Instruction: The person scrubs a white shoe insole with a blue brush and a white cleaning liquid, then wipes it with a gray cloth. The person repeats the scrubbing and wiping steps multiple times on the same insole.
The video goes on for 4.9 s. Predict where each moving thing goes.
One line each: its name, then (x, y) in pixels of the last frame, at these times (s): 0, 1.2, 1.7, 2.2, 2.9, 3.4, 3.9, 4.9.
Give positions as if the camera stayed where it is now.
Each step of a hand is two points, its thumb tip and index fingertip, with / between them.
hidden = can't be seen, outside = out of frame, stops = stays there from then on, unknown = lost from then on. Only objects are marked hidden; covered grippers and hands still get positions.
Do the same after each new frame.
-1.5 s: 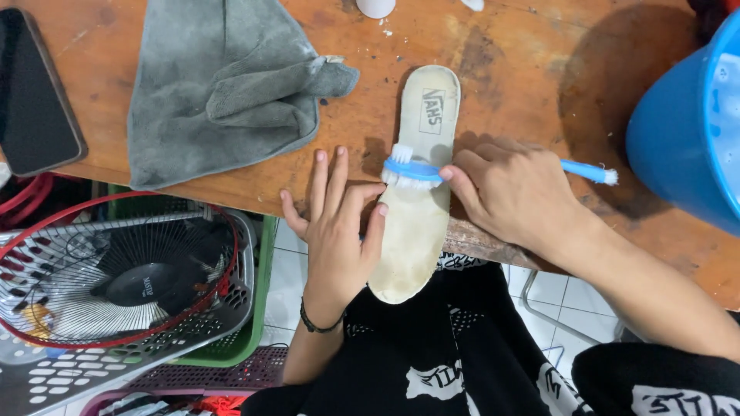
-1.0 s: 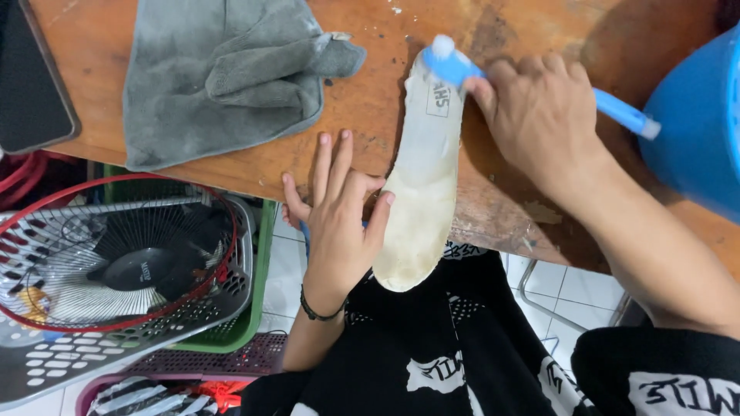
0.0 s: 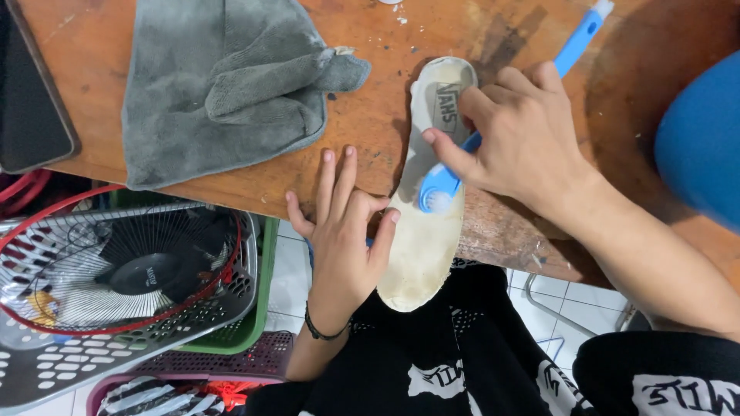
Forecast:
blue long-handled brush: (515, 110) (513, 157) (515, 173) (511, 184) (515, 168) (514, 167) (517, 155) (530, 190)
right hand: (433, 131)/(485, 129) (490, 153)/(446, 118) (482, 173)/(443, 137) (480, 177)/(442, 144) (480, 166)/(441, 133) (484, 160)/(447, 127) (490, 144)/(456, 108) (503, 176)/(465, 141)

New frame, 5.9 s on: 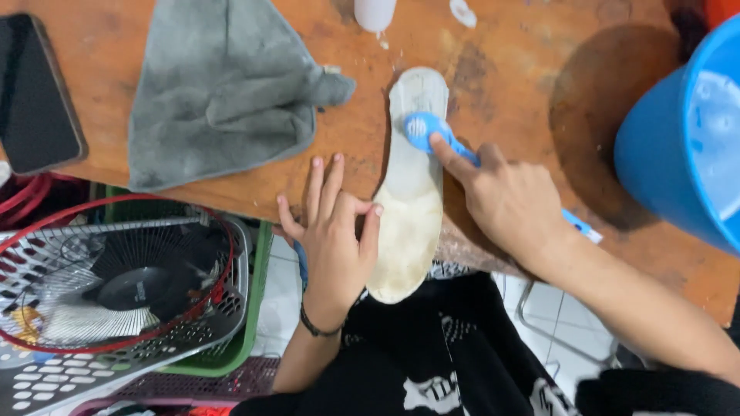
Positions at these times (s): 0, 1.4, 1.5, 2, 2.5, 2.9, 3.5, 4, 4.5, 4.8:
blue long-handled brush: (497, 176) (490, 157) (487, 197) (485, 196) (491, 175) (489, 196) (503, 132) (525, 101) (539, 167) (484, 212)
right hand: (468, 161)/(432, 129) (458, 156)/(419, 128) (455, 186)/(413, 157) (443, 202)/(422, 155) (456, 180)/(426, 147) (448, 201)/(434, 159) (468, 138)/(441, 108) (502, 96)/(467, 62) (526, 156)/(488, 123) (457, 216)/(419, 187)

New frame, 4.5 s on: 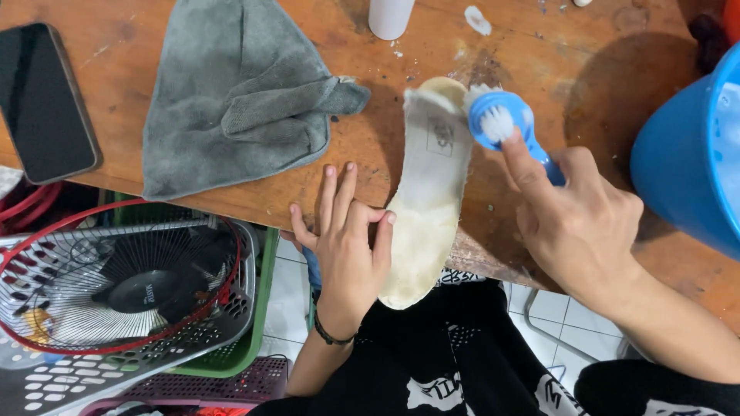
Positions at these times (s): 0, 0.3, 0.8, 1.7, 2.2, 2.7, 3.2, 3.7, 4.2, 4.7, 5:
white Vans shoe insole: (428, 194) (427, 192) (428, 192) (428, 191) (429, 196) (427, 196) (432, 197) (429, 195) (422, 195) (412, 196) (415, 199)
blue long-handled brush: (557, 179) (499, 222) (512, 197) (513, 170) (541, 128) (536, 129) (527, 138) (543, 130) (556, 92) (571, 90) (571, 90)
left hand: (390, 216)/(385, 230) (390, 216)/(384, 231) (391, 218)/(384, 232) (393, 217)/(386, 228) (391, 216)/(385, 229) (393, 216)/(382, 222) (394, 216)/(382, 221) (392, 216)/(385, 229) (385, 225)/(380, 237) (383, 229)/(376, 245) (389, 227)/(377, 233)
right hand: (543, 168)/(505, 135) (470, 226)/(432, 197) (469, 197)/(433, 179) (507, 171)/(449, 169) (503, 126)/(470, 108) (497, 123)/(468, 110) (483, 130)/(452, 121) (520, 129)/(486, 91) (528, 77)/(508, 30) (380, 131)/(365, 76) (289, 128)/(243, 108)

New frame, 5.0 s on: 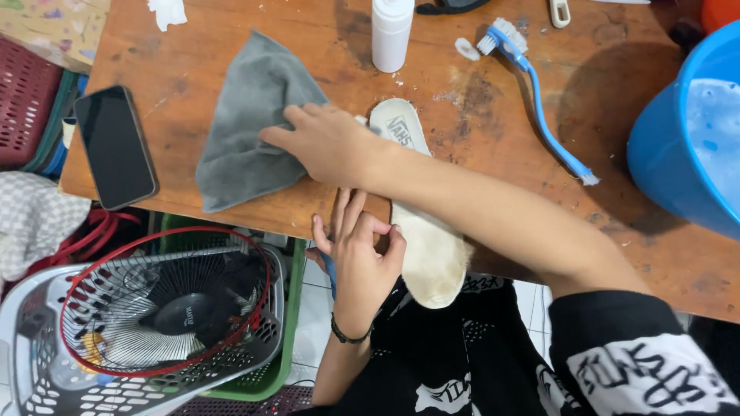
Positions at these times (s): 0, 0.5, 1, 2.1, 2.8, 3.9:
white Vans shoe insole: (419, 206) (436, 208) (438, 210) (436, 209) (439, 208) (442, 202)
gray microfiber cloth: (264, 127) (442, 184) (454, 87) (436, 122) (435, 147) (566, 88)
left hand: (397, 233)/(386, 238) (412, 229)/(395, 204) (413, 230)/(404, 229) (413, 231)/(400, 236) (414, 230)/(401, 238) (403, 221)/(397, 223)
right hand: (306, 152)/(268, 138) (426, 228)/(436, 210) (467, 102)/(465, 88) (421, 149)/(426, 141) (416, 165)/(425, 159) (565, 35)/(552, 19)

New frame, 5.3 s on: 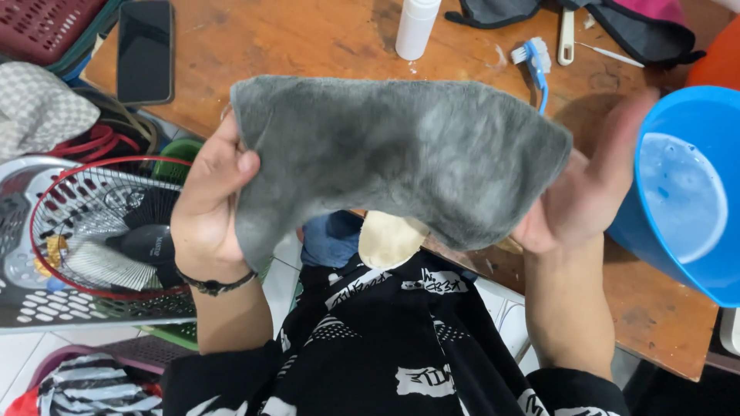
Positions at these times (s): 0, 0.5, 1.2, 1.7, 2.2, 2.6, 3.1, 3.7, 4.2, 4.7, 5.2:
white Vans shoe insole: (407, 191) (407, 191) (407, 191) (428, 177) (437, 181) (433, 166) (432, 157) (437, 137) (432, 133) (435, 135) (437, 139)
blue long-handled brush: (542, 102) (542, 102) (542, 101) (526, 116) (500, 160) (502, 155) (476, 151) (480, 177) (463, 178) (480, 184) (495, 187)
gray microfiber cloth: (393, 156) (324, 164) (280, 111) stops
left hand: (260, 162)/(264, 105) (221, 175)/(191, 168) (219, 138)/(216, 107) (411, 243)/(391, 212) (431, 258)/(405, 220) (379, 201)/(359, 193) (407, 231)/(402, 222) (410, 281)/(406, 216) (394, 245)/(402, 217) (398, 241)/(404, 216) (414, 248)/(410, 216)
right hand: (580, 143)/(466, 129) (434, 145)/(433, 133) (509, 127)/(545, 115) (526, 121)/(528, 100) (487, 162)/(491, 175) (497, 149)/(489, 162) (472, 157)/(474, 152) (443, 183)/(443, 179) (423, 186)/(434, 192) (445, 165)/(472, 185) (467, 159)/(478, 166)

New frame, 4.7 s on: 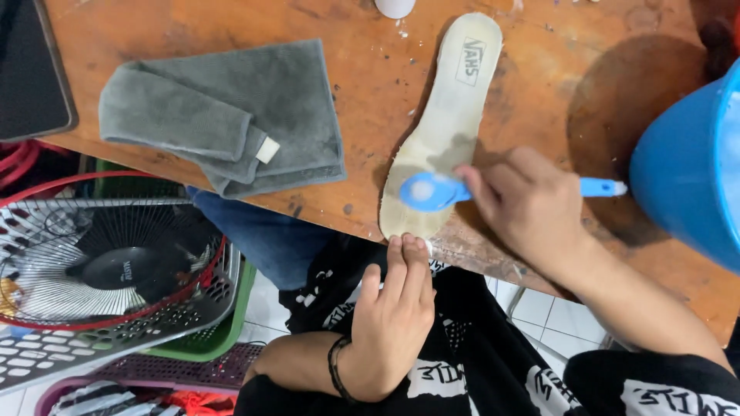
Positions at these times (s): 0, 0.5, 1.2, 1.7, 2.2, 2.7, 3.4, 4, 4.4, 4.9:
white Vans shoe insole: (446, 129) (442, 130) (437, 118) (428, 116) stops
blue long-handled brush: (509, 188) (535, 201) (622, 118) (622, 118) (622, 118) (622, 118) (622, 118) (622, 118) (622, 118) hidden
white pump bottle: (394, 6) (394, 6) (394, 6) outside (498, 215) (488, 158) (545, 180) outside outside outside
left hand: (417, 274)/(419, 239) (435, 275)/(425, 238) (402, 240)/(420, 238) (403, 262)/(413, 234) (399, 256)/(413, 231) (351, 262)/(358, 241) (10, 84)/outside (389, 258)/(393, 243) (389, 248)/(391, 238) (378, 252)/(386, 231)
right hand: (462, 167)/(497, 187) (496, 166)/(508, 169) (493, 133)/(531, 84) outside (482, 252)/(462, 185) (474, 185)/(470, 110) (503, 190)/(590, 94) outside outside outside

